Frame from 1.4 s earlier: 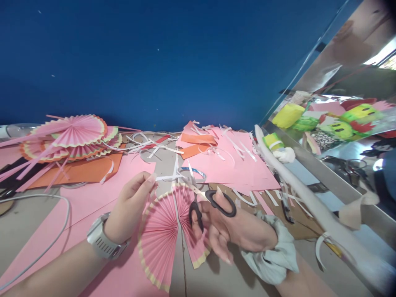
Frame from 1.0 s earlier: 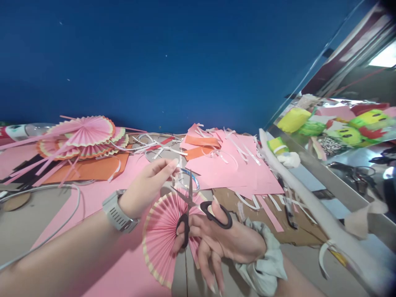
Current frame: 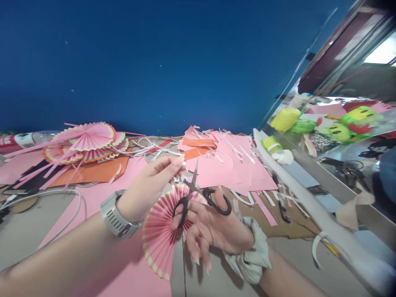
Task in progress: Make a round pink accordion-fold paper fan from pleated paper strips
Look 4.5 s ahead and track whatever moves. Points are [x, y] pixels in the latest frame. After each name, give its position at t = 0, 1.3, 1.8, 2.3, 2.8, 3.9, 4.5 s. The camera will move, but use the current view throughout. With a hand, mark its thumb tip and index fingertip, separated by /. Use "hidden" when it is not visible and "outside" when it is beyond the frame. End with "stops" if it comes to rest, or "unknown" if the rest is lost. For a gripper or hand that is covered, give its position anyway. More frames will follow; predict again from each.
black-handled scissors: [196, 194] [190, 204] [189, 205] [188, 200] [195, 211] [224, 177] [221, 167]
thin roll of double-sided tape: [183, 179] hidden hidden hidden [171, 204] [151, 159] [185, 191]
white strip of tape: [180, 169] [161, 195] [159, 194] [158, 195] hidden hidden [189, 219]
pink pleated fan segment with yellow edge: [194, 205] [194, 205] [194, 205] [194, 205] [202, 260] [200, 242] [200, 242]
left hand: [182, 161]/[183, 172] [146, 203]/[145, 219] [143, 202]/[142, 218] [142, 202]/[141, 218] [158, 209]/[156, 224] [149, 183]/[153, 185] [172, 208]/[172, 220]
right hand: [216, 184]/[182, 214] [199, 198]/[182, 221] [197, 199]/[185, 223] [194, 202]/[190, 221] [220, 209]/[185, 237] [217, 193]/[208, 187] [230, 178]/[222, 161]

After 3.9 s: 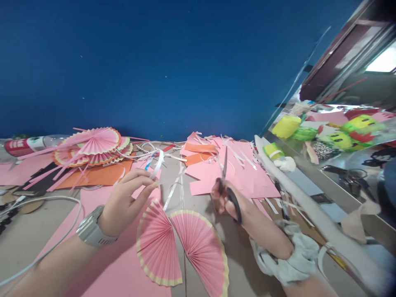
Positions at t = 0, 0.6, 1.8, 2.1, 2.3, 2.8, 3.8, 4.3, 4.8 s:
black-handled scissors: [225, 183] [222, 173] [233, 181] stops
thin roll of double-sided tape: [154, 163] [187, 196] [229, 188] stops
white strip of tape: hidden [191, 224] [191, 204] [195, 207] [225, 193] [206, 195] [190, 209] [192, 206] [206, 199]
pink pleated fan segment with yellow edge: [158, 246] [158, 246] [158, 246] [158, 246] [158, 246] [141, 212] [130, 219] [144, 218] [140, 219]
left hand: [152, 187]/[156, 189] [174, 212]/[174, 224] [172, 207]/[172, 219] [173, 206]/[179, 213] [165, 205]/[161, 188] [130, 238]/[151, 226] [130, 237]/[133, 220] [140, 221]/[142, 220] [137, 221]/[136, 214]
right hand: [218, 199]/[210, 192] [232, 184]/[224, 167] [207, 201]/[210, 212] [212, 210]/[212, 219] [238, 205]/[233, 211] [221, 208]/[217, 213] [204, 216]/[201, 222] [203, 212]/[201, 220] [220, 211]/[215, 213]

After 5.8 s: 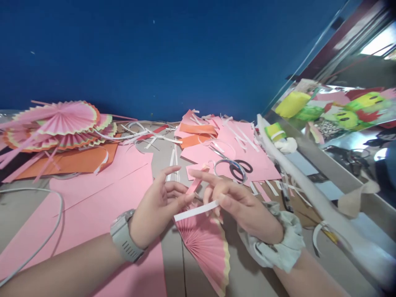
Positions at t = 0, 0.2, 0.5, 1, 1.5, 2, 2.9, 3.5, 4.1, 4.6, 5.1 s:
white strip of tape: [197, 211] [196, 200] [199, 203] [198, 199] [199, 206] [204, 212] [197, 207] [201, 216] [215, 192] [213, 226] [210, 225]
pink pleated fan segment with yellow edge: [194, 185] [189, 181] [187, 179] [183, 179] [183, 191] [180, 193] [173, 185] [168, 178] [167, 171] [171, 169] [180, 185]
left hand: [192, 194]/[181, 170] [187, 202]/[179, 173] [184, 201]/[178, 174] [186, 198]/[177, 187] [189, 212]/[191, 192] [191, 219]/[184, 171] [190, 203]/[165, 160] [184, 199]/[159, 151] [176, 172]/[182, 168] [173, 175]/[182, 181] [187, 199]/[192, 174]
right hand: [217, 197]/[219, 214] [218, 188]/[217, 205] [218, 194]/[221, 210] [212, 199]/[214, 208] [209, 202]/[213, 215] [226, 195]/[227, 215] [206, 212]/[210, 228] [219, 219]/[221, 237] [239, 174]/[240, 195] [217, 192]/[223, 206] [218, 199]/[222, 214]

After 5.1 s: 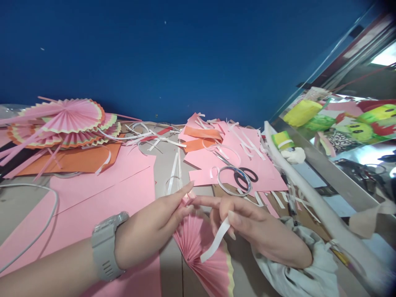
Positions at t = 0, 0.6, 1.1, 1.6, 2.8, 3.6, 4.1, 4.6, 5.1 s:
white strip of tape: [216, 240] [215, 243] [213, 246] [225, 233] [147, 281] [184, 235] [199, 219] outside [195, 259]
pink pleated fan segment with yellow edge: [188, 199] [184, 206] [189, 214] [188, 214] [156, 251] [182, 212] [175, 196] [168, 194] [166, 237]
left hand: [191, 208]/[196, 181] [187, 197]/[201, 215] [196, 207]/[204, 227] [203, 233]/[206, 227] [199, 235]/[210, 263] [196, 210]/[182, 228] [181, 192]/[175, 211] [180, 186]/[182, 212] [188, 196]/[181, 231]
right hand: [225, 211]/[229, 229] [225, 213]/[229, 231] [220, 219]/[228, 236] [233, 204]/[240, 224] [168, 248]/[190, 282] [200, 229]/[204, 248] [206, 228]/[203, 214] [225, 269]/[225, 282] [172, 267]/[174, 280]

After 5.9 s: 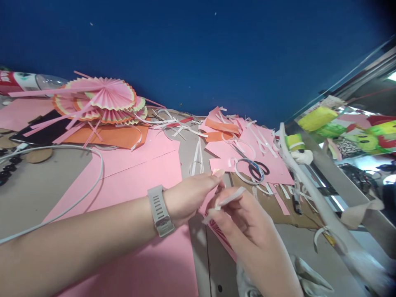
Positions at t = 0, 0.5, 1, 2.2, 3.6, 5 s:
white strip of tape: [224, 203] [245, 204] [249, 210] [237, 208] [259, 214] [247, 209]
pink pleated fan segment with yellow edge: [210, 196] [233, 183] [214, 170] [234, 182] [238, 206] [242, 189]
left hand: [229, 170]/[229, 192] [241, 180]/[251, 188] [220, 165]/[214, 186] [240, 175]/[255, 198] [246, 189]/[256, 206] [244, 195]/[253, 206]
right hand: [214, 208]/[217, 212] [249, 203]/[232, 198] [250, 213]/[244, 240] [242, 203]/[222, 211] [257, 200]/[250, 222] [247, 194]/[244, 221]

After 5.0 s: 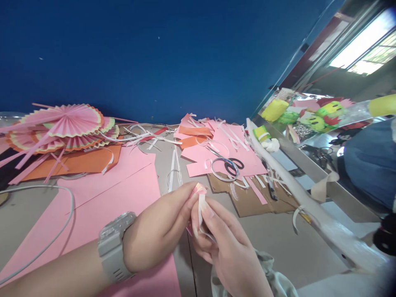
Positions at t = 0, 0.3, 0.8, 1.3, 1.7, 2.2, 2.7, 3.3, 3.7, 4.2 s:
pink pleated fan segment with yellow edge: [199, 195] [199, 195] [200, 204] [198, 200] [198, 208] [196, 205] [197, 202] [198, 203] [197, 201] [195, 200]
left hand: [201, 201]/[212, 209] [198, 203]/[213, 206] [197, 201]/[203, 204] [197, 196]/[204, 184] [194, 212]/[206, 195] [191, 202]/[201, 190] [192, 197]/[205, 185] [197, 197]/[211, 186] [193, 197]/[207, 188] [190, 187]/[201, 178]
right hand: [199, 201]/[202, 227] [204, 201]/[205, 231] [206, 199]/[207, 220] [206, 204]/[208, 226] [202, 205]/[214, 234] [201, 204]/[211, 231] [203, 204]/[202, 226] [204, 205]/[204, 228] [201, 202]/[211, 226] [205, 212]/[196, 228]

